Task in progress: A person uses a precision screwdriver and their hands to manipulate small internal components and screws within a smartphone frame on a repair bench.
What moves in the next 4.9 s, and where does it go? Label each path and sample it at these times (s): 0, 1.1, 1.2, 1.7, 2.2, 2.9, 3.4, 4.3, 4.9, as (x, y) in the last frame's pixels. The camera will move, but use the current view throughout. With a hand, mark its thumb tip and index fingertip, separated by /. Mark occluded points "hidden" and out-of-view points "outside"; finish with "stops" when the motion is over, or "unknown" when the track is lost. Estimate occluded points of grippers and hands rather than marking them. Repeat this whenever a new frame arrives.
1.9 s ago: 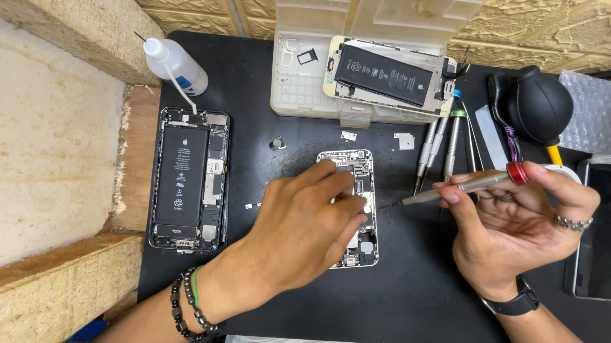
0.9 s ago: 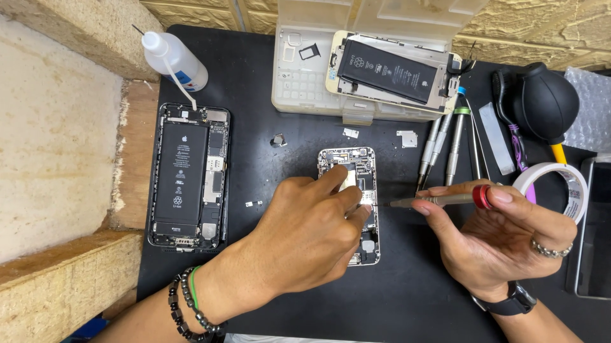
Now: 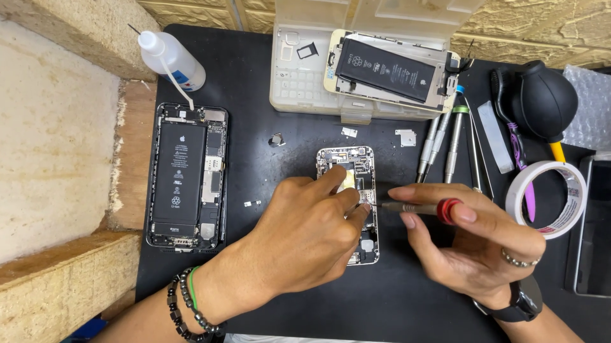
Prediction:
red-capped precision screwdriver: (420, 209) (411, 210) (414, 205) (407, 215) (408, 209) (445, 199) (435, 200) (421, 188) (424, 184)
left hand: (346, 225)/(337, 227) (345, 224)/(337, 224) (346, 224)/(337, 226) (352, 222)/(336, 229) (353, 221)/(344, 222) (357, 220)/(332, 229) (273, 129)/(288, 167) (221, 109)/(211, 182) (206, 94)/(200, 168)
right hand: (403, 214)/(464, 208) (401, 215)/(445, 206) (399, 213)/(439, 192) (382, 215)/(433, 214) (391, 212)/(429, 206) (409, 194)/(500, 196) (406, 186)/(479, 193) (420, 188)/(463, 167) (417, 191)/(463, 169)

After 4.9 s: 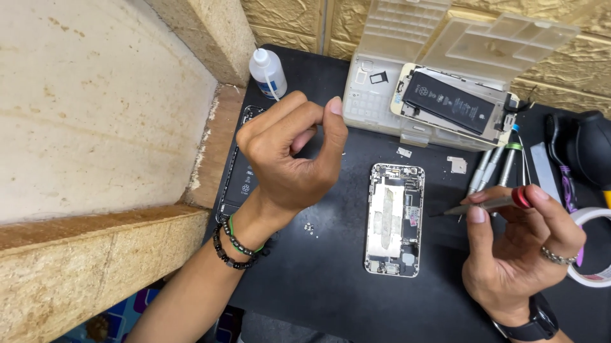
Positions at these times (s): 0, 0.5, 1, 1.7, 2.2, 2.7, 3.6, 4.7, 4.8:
red-capped precision screwdriver: (485, 205) (490, 204) (491, 204) (495, 206) (495, 206) (495, 207) (492, 204) (515, 181) (502, 184)
small phone camera module: (342, 149) (342, 149) (342, 149) (342, 149) (346, 153) (349, 149) (366, 129) (417, 168) (430, 168)
left hand: (333, 99)/(309, 156) (332, 101)/(314, 154) (352, 108)/(343, 137) (323, 139)/(337, 142) (331, 139)/(318, 165) (336, 146)/(340, 150) (361, 126)/(370, 125) (416, 167)/(427, 174) (427, 167)/(443, 172)
right hand: (477, 211)/(529, 194) (478, 204)/(540, 188) (477, 209)/(540, 195) (479, 208)/(548, 191) (479, 208)/(549, 193) (480, 210)/(545, 195) (477, 207)/(542, 187) (479, 192)/(503, 160) (457, 189)/(470, 167)

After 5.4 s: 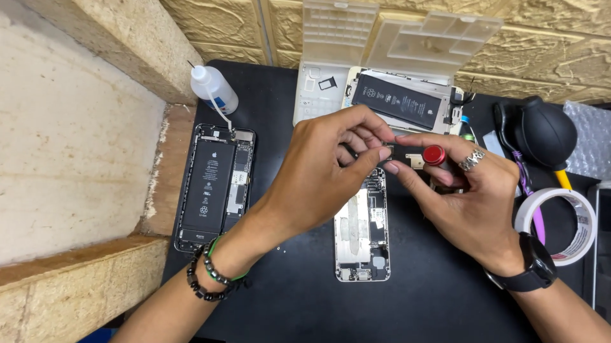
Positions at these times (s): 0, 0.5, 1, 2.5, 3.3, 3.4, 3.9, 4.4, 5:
red-capped precision screwdriver: (439, 160) (417, 183) (417, 198) (412, 197) (409, 193) (421, 189) (428, 182) stops
small phone camera module: (390, 148) (382, 160) (381, 171) (378, 174) (374, 170) (375, 171) (377, 167) stops
tiny silver metal cover: hidden hidden hidden hidden (383, 169) (391, 166) (399, 156) stops
left hand: (386, 149)/(392, 146) (379, 160)/(380, 157) (378, 167)/(388, 161) (376, 176)/(382, 169) (370, 173)/(379, 167) (366, 173)/(376, 167) (369, 166)/(377, 167) (375, 168)/(375, 172) (367, 168)/(372, 171)
right hand: (392, 158)/(403, 140) (390, 172)/(393, 153) (386, 180)/(394, 167) (383, 181)/(388, 169) (396, 174)/(391, 160) (401, 172)/(402, 159) (409, 160)/(410, 152) (405, 161)/(410, 153) (405, 166)/(408, 153)

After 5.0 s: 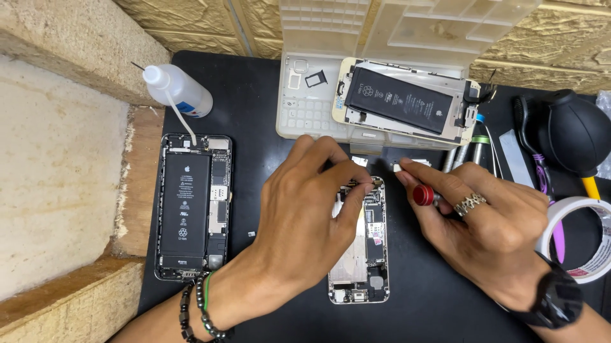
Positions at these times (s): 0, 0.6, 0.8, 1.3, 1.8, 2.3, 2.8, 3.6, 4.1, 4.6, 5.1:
red-capped precision screwdriver: (430, 196) (426, 226) (444, 221) (412, 210) (404, 209) (401, 199) (406, 204) (430, 216) (425, 221) (421, 195) (409, 192)
tiny silver metal cover: (396, 168) (394, 210) (393, 212) hidden hidden hidden hidden (394, 208) (393, 208) (380, 185) (370, 182)
left hand: (359, 181)/(365, 186) (349, 178)/(359, 185) (353, 183)/(364, 189) (361, 181)/(369, 188) (356, 182)/(367, 189) (332, 180)/(329, 204) (318, 195)/(335, 206) (328, 185)/(344, 188) (333, 185)/(337, 191) (324, 192)/(328, 208) (320, 196)/(330, 206)
right hand: (405, 177)/(409, 162) (409, 225)/(406, 203) (416, 204)/(411, 186) (394, 194)/(383, 181) (385, 193)/(378, 178) (384, 191)/(379, 176) (391, 192)/(377, 179) (413, 217)/(444, 221) (402, 217)/(406, 204) (382, 185)/(389, 178) (375, 184)/(384, 176)

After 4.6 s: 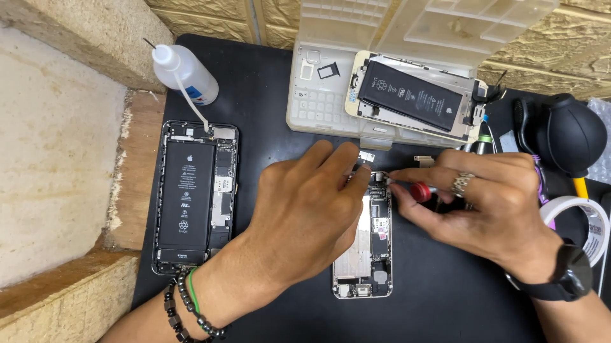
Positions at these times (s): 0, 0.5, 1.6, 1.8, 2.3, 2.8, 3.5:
red-capped precision screwdriver: (430, 191) (417, 188) (425, 189) (425, 189) (442, 175) (456, 164) (454, 167)
left hand: (332, 186)/(338, 202) (328, 190)/(340, 201) (348, 169)/(361, 188) (347, 167)/(358, 189) (354, 167)/(356, 194) (346, 158)/(383, 161) (262, 113)/(310, 122)
right hand: (391, 180)/(399, 173) (383, 179)/(392, 172) (401, 181)/(450, 203) (403, 180)/(451, 204) (419, 159)/(413, 156) (444, 167)/(435, 126) (444, 180)/(473, 134)

